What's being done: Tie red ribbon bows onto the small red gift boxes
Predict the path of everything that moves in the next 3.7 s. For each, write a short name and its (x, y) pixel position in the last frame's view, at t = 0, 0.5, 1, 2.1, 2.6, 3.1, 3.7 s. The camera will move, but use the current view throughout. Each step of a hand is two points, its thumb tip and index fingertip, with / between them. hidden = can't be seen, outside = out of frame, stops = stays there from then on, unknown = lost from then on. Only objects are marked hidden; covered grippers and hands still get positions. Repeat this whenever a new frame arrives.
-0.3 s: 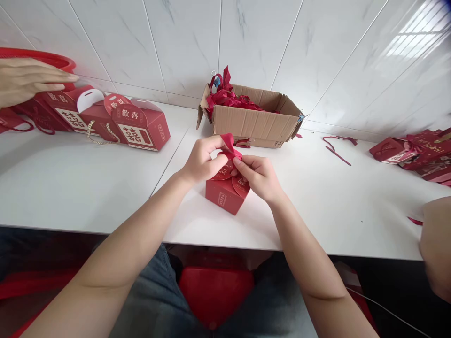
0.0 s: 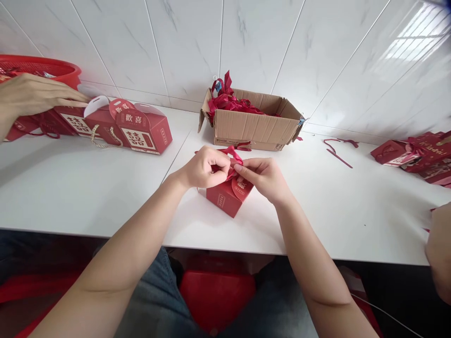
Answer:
red satin ribbon: (233, 160) (227, 172) (229, 179) (232, 174) (230, 177) stops
red gift box with double-happiness panel: (149, 131) (149, 131) (149, 131) (149, 131) (176, 139) (208, 144) (253, 150)
red gift box with gold cord: (108, 125) (108, 125) (108, 125) (108, 125) (134, 130) (170, 134) (218, 141)
left hand: (222, 176)/(216, 183) (230, 158)/(228, 171) (232, 166)/(236, 173) (223, 157)/(224, 152) (177, 128)/(166, 128) unknown
right hand: (233, 166)/(232, 174) (233, 175)/(233, 166) (242, 170)/(236, 171) (246, 168)/(239, 170) stops

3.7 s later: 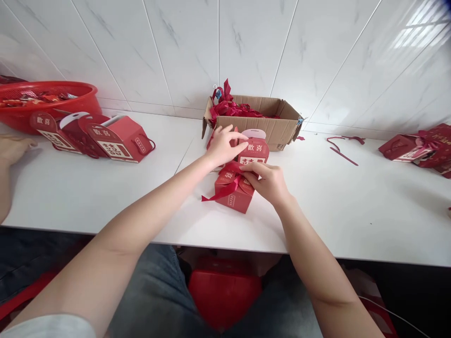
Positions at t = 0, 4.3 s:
red gift box with gold cord: (218, 146) (222, 135)
red gift box with white handle flap: (56, 132) (94, 132)
left hand: (246, 144)/(243, 142) (113, 133)/(64, 109)

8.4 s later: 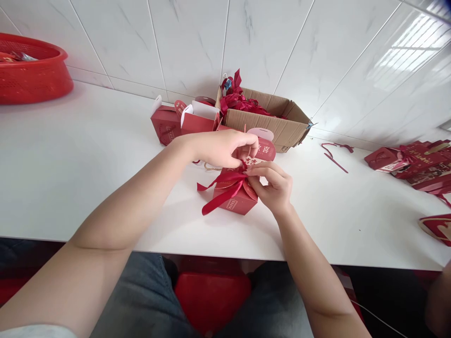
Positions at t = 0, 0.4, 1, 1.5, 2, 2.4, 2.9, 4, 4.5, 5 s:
small red gift box with petal top: (235, 194) (236, 193) (238, 192) (239, 190) (237, 194) (236, 194) (235, 194) (246, 195) stops
red satin ribbon: (231, 182) (236, 174) (239, 173) (239, 167) (231, 180) (231, 177) (233, 179) (270, 179) (246, 181) (248, 181)
left hand: (239, 165)/(250, 163) (246, 150)/(255, 155) (249, 152)/(264, 144) (204, 127)/(218, 129) (237, 165)/(240, 168) (234, 170)/(234, 173) (231, 174)/(228, 177) (236, 182)/(232, 185) stops
right hand: (252, 173)/(247, 177) (255, 171)/(249, 176) (256, 171)/(252, 176) (252, 172)/(251, 175) (249, 174)/(248, 175) (248, 173)/(249, 171) (256, 172)/(257, 179) (302, 162)/(318, 157) (259, 181)/(256, 177) (259, 180)/(264, 178)

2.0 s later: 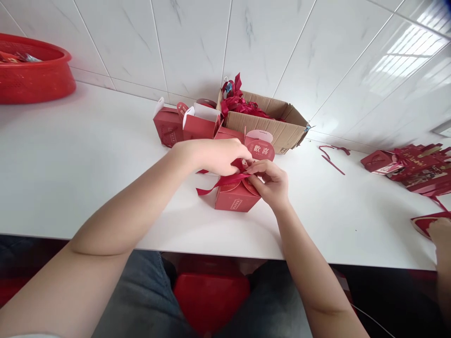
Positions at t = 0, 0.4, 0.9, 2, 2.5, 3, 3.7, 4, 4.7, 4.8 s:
small red gift box with petal top: (237, 193) (236, 193) (235, 193) (245, 194) (245, 196) (245, 195) (246, 196) (246, 196) (250, 197) (251, 197)
red satin ribbon: (231, 179) (231, 177) (233, 178) (269, 179) (245, 180) (247, 181) (250, 179) (252, 181) (263, 181) (264, 186)
left hand: (236, 165)/(240, 168) (234, 170)/(234, 173) (231, 173)/(228, 177) (236, 181)/(232, 185) (237, 180)/(233, 184) (235, 180)/(231, 183) (234, 175)/(228, 178) stops
right hand: (249, 174)/(248, 175) (247, 173)/(248, 171) (256, 172)/(256, 179) (300, 163)/(315, 159) (259, 181)/(255, 177) (258, 179)/(263, 178) (259, 177)/(265, 194) (260, 184)/(269, 191) (276, 188)/(273, 189) (275, 191)/(270, 193)

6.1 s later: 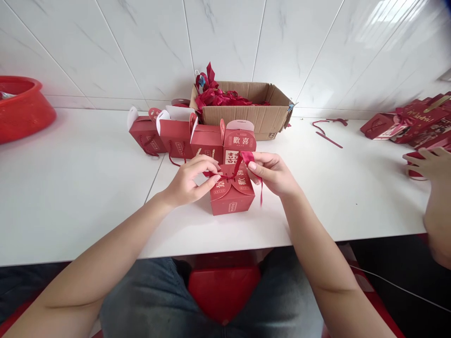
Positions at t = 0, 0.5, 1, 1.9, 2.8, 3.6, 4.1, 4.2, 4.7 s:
red satin ribbon: (245, 163) (241, 169) (236, 160) (238, 169) (239, 183) (239, 181) (237, 178) (236, 178) (236, 183)
left hand: (218, 177)/(215, 179) (241, 157)/(238, 161) (229, 156)/(228, 158) (228, 159)/(227, 161) (223, 175)/(219, 175) (231, 152)/(225, 153) (227, 176)/(226, 179) (226, 177)/(226, 178) (234, 183)/(223, 183)
right hand: (249, 166)/(239, 161) (239, 170)/(233, 159) (238, 162)/(236, 160) (237, 168)/(235, 166) (237, 176)/(235, 178) (230, 174)/(232, 188) (230, 174)/(240, 168) (230, 174)/(243, 166) (227, 177)/(232, 181)

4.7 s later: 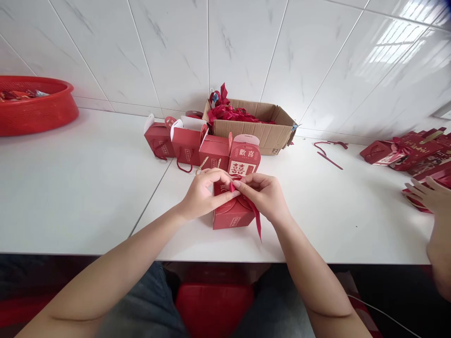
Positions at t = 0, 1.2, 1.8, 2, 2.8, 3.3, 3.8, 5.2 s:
small red gift box with petal top: (233, 208) (231, 206) (227, 208) (226, 210) (223, 205) stops
red satin ribbon: (240, 192) (241, 194) (240, 196) (239, 197) (232, 190) (227, 193) (225, 188) (226, 188)
left hand: (237, 192)/(227, 191) (232, 185)/(229, 185) (232, 182)/(226, 176) (235, 182)/(230, 171) (223, 183)/(224, 179) (225, 185)/(224, 188) (224, 182)/(222, 186) (219, 183)/(215, 185)
right hand: (232, 185)/(236, 190) (234, 190)/(234, 190) (233, 192)/(229, 195) (233, 191)/(229, 196) (229, 189)/(227, 191) (225, 200)/(225, 193) (245, 192)/(238, 188) (239, 190)/(229, 185)

